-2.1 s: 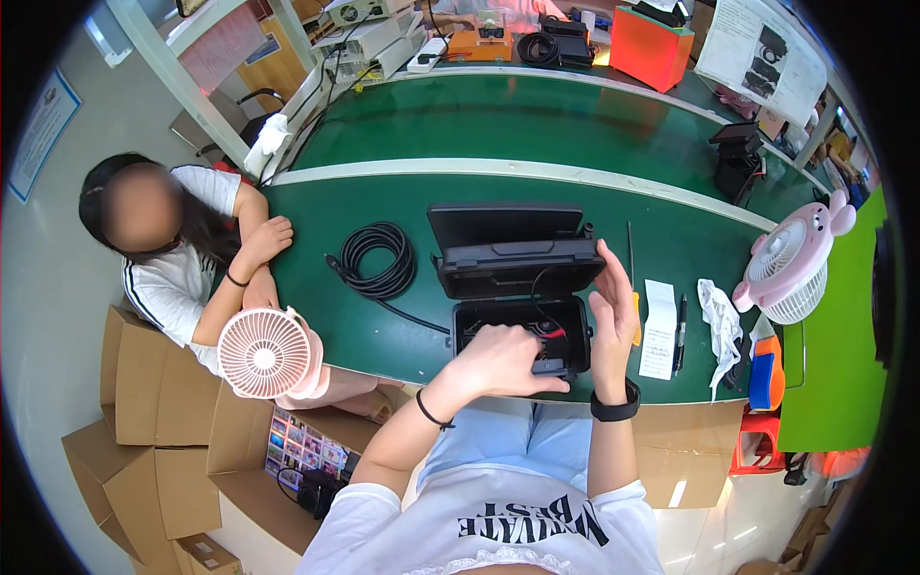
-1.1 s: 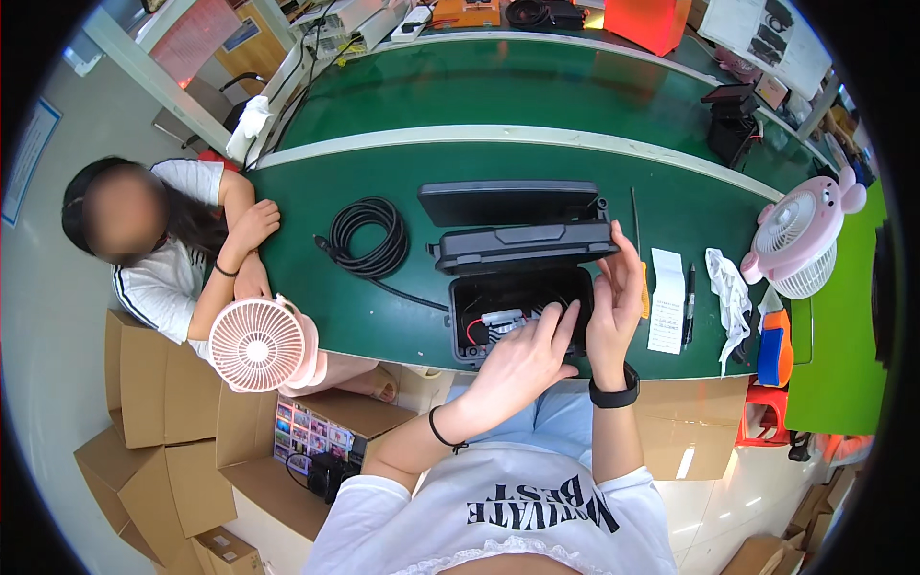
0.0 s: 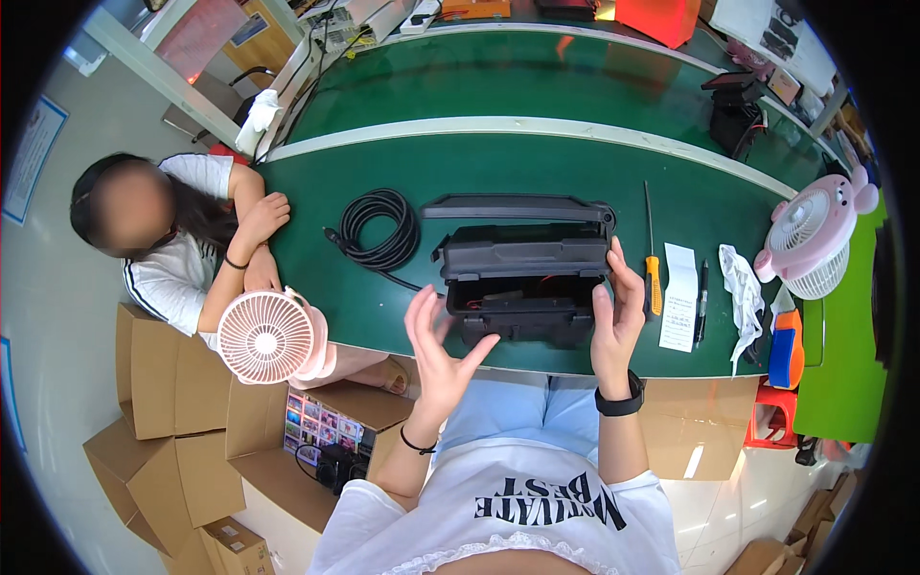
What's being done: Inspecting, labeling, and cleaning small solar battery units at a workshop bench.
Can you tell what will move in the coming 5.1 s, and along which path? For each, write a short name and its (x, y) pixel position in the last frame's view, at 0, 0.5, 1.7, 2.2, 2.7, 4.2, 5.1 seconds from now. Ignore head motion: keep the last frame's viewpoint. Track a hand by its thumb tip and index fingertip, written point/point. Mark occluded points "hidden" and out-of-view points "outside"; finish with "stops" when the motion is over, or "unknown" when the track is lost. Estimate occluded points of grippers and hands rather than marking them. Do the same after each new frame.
left hand: (497, 337)/(435, 293) (491, 313)/(457, 282) (487, 281)/(448, 265) (484, 285)/(460, 263) (487, 291)/(456, 271) (486, 273)/(454, 245) (481, 280)/(447, 236)
right hand: (600, 287)/(607, 255) (560, 304)/(600, 260) (565, 291)/(593, 279) (562, 293)/(590, 286) (563, 297)/(591, 290) (566, 299)/(582, 288) (573, 292)/(589, 257)

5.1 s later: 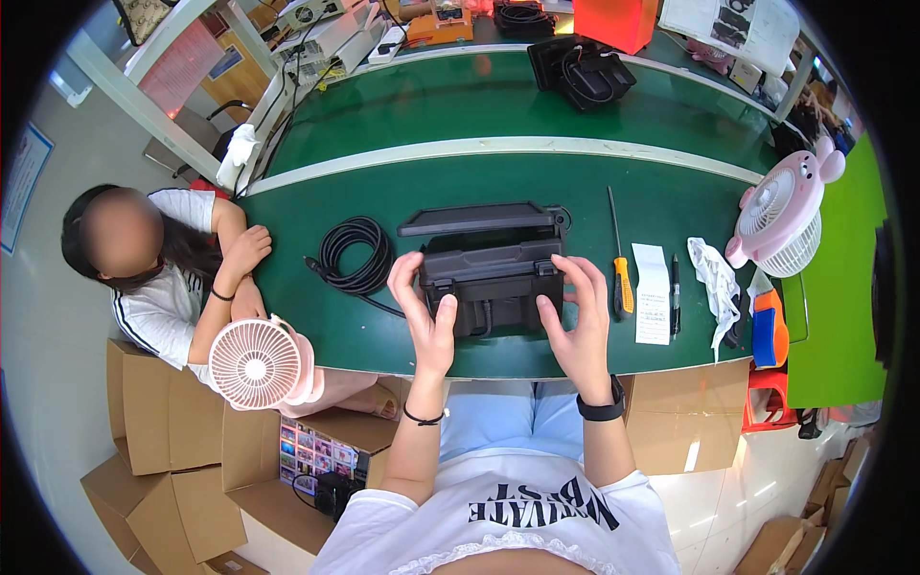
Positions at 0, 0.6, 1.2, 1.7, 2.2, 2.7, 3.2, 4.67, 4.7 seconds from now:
black solar battery box: (489, 273) (492, 266) (488, 228) (487, 228) (501, 237) (487, 227) stops
yellow-handled screwdriver: (620, 257) (620, 257) (620, 257) (620, 257) (611, 257) (560, 318) (541, 319) (529, 330) (534, 335)
left hand: (456, 294)/(421, 254) (446, 278)/(417, 230) (474, 269)/(456, 220) (469, 260)/(460, 255) (499, 246)/(496, 210) (487, 202)/(486, 190) (472, 196)/(472, 190) (453, 203)/(454, 194) (451, 208)/(452, 197)
right hand: (545, 298)/(557, 263) (524, 305)/(538, 261) (512, 269)/(523, 235) (542, 263)/(541, 239) (616, 286)/(619, 266) (582, 359)/(586, 335) (559, 360)/(557, 339) (549, 372)/(550, 338) (556, 377)/(554, 346)

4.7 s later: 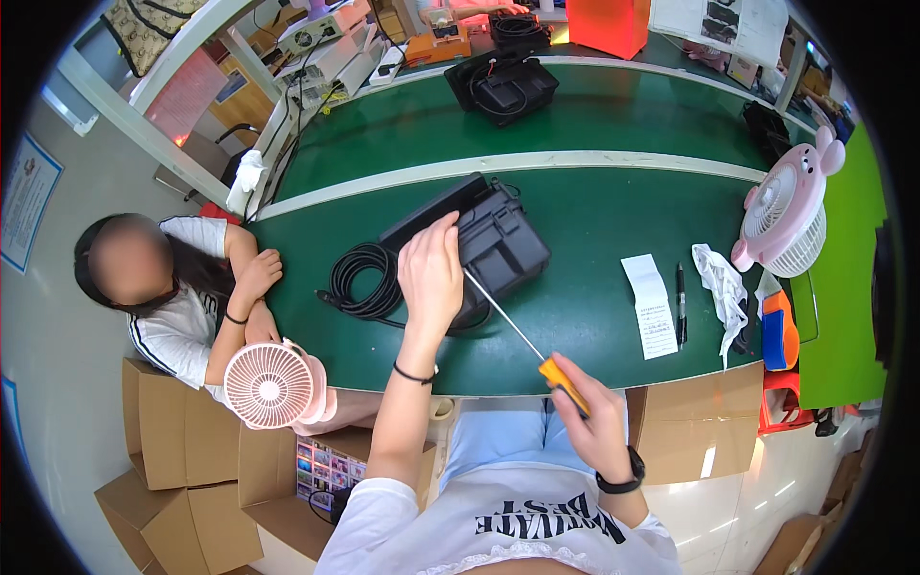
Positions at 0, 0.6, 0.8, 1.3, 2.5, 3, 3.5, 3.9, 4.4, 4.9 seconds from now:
black solar battery box: (477, 247) (504, 316) (505, 319) (380, 228) (339, 225) stops
black solar battery box: (503, 86) (503, 86) (503, 86) (503, 86) (503, 86) (503, 86) (503, 86) (503, 86) (503, 86) (431, 96)
yellow-handled screwdriver: (536, 352) (630, 269) (623, 266) (636, 272) (641, 274) (637, 272) (641, 275) (641, 277) (641, 284) (635, 286)
coiled black cable: (367, 282) (367, 282) (367, 282) (341, 288) (255, 310) stops
left hand: (450, 229)/(452, 218) (528, 376)/(531, 353) (516, 374)/(527, 356) (403, 237)/(380, 205) outside outside outside outside (455, 386)/(527, 383) (406, 112)/(410, 119)
right hand: (559, 393)/(556, 362) (591, 311)/(594, 302) (590, 308)/(590, 299) (609, 311)/(611, 300) (617, 315)/(616, 309) (615, 316)/(615, 310) (615, 316)/(615, 310) (613, 319)/(613, 314) (612, 330)/(610, 326) (610, 337)/(610, 333)

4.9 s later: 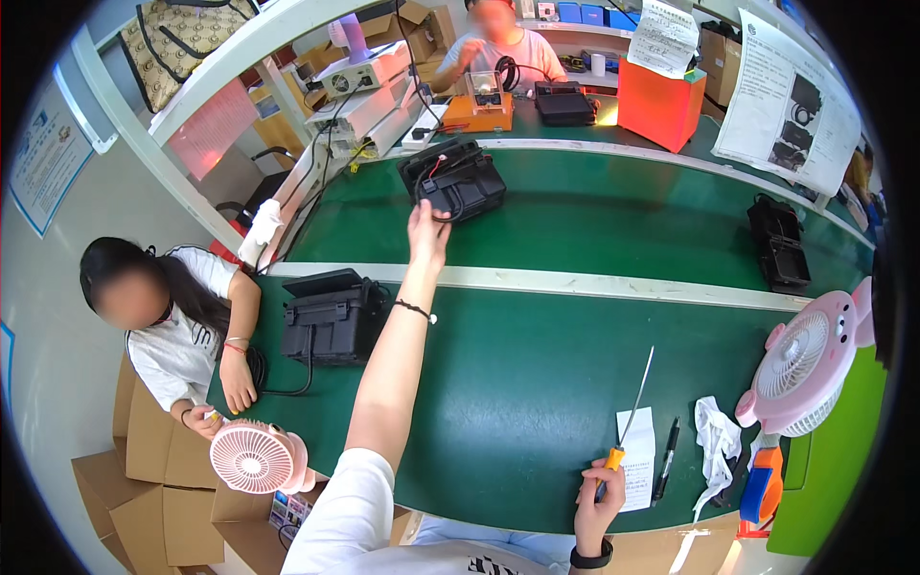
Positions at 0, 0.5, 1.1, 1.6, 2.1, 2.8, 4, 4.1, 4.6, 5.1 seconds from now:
black solar battery box: (454, 183) (469, 290) (501, 479) (500, 476) (499, 473) (499, 476) (500, 480) (501, 478) (499, 485) (494, 505)
yellow-handled screwdriver: (622, 437) (624, 426) (614, 458) (607, 486) (606, 484) (610, 484) (629, 400) (616, 386) (654, 462) (636, 497)
coiled black cable: hidden (465, 277) (497, 444) (473, 494) (370, 444) stops
left hand: (425, 199)/(429, 206) (465, 330)/(485, 324) (424, 514)/(424, 487) (497, 536)/(504, 494) (407, 470)/(410, 442) (442, 518)/(441, 506) (487, 527)/(489, 507) (487, 526)/(488, 510) (490, 518)/(486, 502) (478, 525)/(469, 477)
right hand: (587, 476)/(587, 474) (594, 461)/(590, 460) (563, 495)/(586, 466) (548, 528)/(575, 492) (550, 527)/(574, 495) (556, 528)/(580, 497) (598, 438)/(621, 406) (593, 426)/(613, 394) (594, 489)/(627, 457) (578, 501)/(611, 492)

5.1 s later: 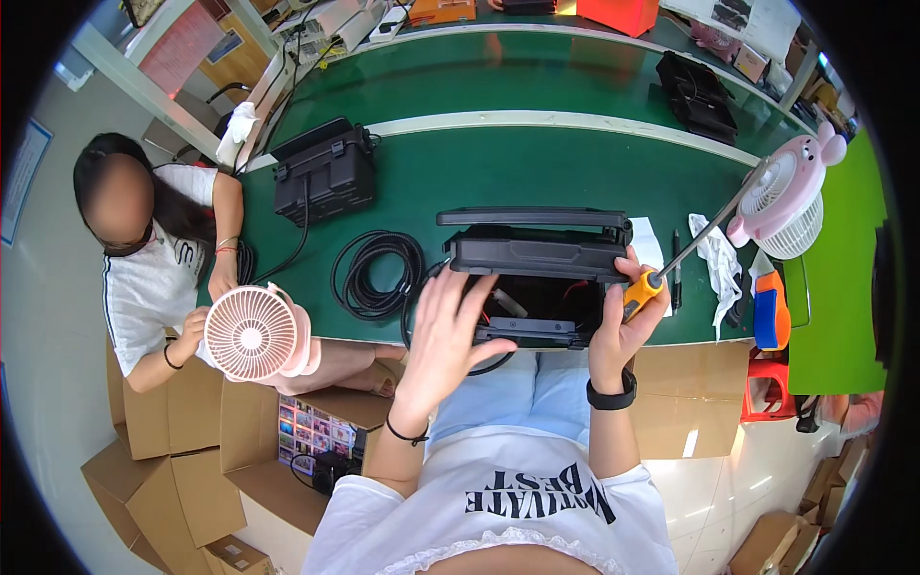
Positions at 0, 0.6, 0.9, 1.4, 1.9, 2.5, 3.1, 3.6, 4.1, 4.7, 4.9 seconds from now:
black solar battery box: (535, 277) (533, 265) (531, 258) (535, 255) (529, 253) (537, 257) (531, 257) (543, 242) (542, 228) (541, 244) (525, 232)
yellow-handled screwdriver: (667, 269) (663, 263) (649, 261) (643, 264) (649, 283) (666, 290) (651, 278) (639, 257) (633, 234) (631, 238) (617, 219)
left hand: (512, 346)/(496, 278) (500, 316)/(456, 287) (491, 301)/(465, 284) (494, 293)/(472, 255) (491, 293)/(473, 265) (497, 303)/(480, 277) (498, 304)/(479, 283) (500, 267)/(463, 216) (503, 253)/(457, 209) (497, 256)/(450, 215) (485, 244)/(439, 206)
right hand: (611, 285)/(642, 266) (615, 288)/(638, 264) (605, 290)/(621, 265) (596, 288)/(615, 265) (605, 300)/(618, 291) (601, 290)/(625, 295) (588, 295)/(616, 279) (597, 277)/(617, 270) (601, 250)/(617, 259) (592, 252)/(609, 260) (587, 240)/(600, 222)

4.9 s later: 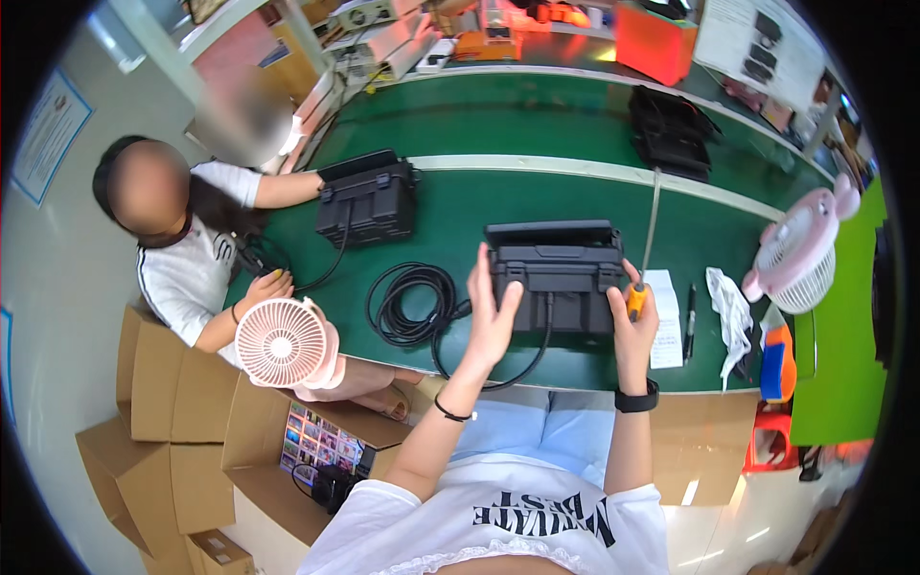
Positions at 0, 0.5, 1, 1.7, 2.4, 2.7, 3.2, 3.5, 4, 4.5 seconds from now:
black solar battery box: (556, 279) (559, 270) (557, 253) stops
yellow-handled screwdriver: (643, 273) (647, 354) (600, 355) (583, 351) (569, 367) (559, 365) (567, 364) stops
left hand: (518, 286)/(479, 246) (570, 276)/(586, 232) (553, 217)/(553, 216) (539, 213)/(542, 221) (535, 216)/(541, 222) (526, 219)/(534, 223) (534, 215)/(538, 221) stops
right hand: (613, 291)/(626, 274) (636, 381)/(643, 355) (608, 390)/(613, 363) (589, 383)/(591, 357) (569, 409)/(566, 379) (557, 405)/(559, 372) (563, 402)/(565, 364) (581, 395)/(568, 362) (573, 402)/(572, 366) (570, 401)/(571, 366)

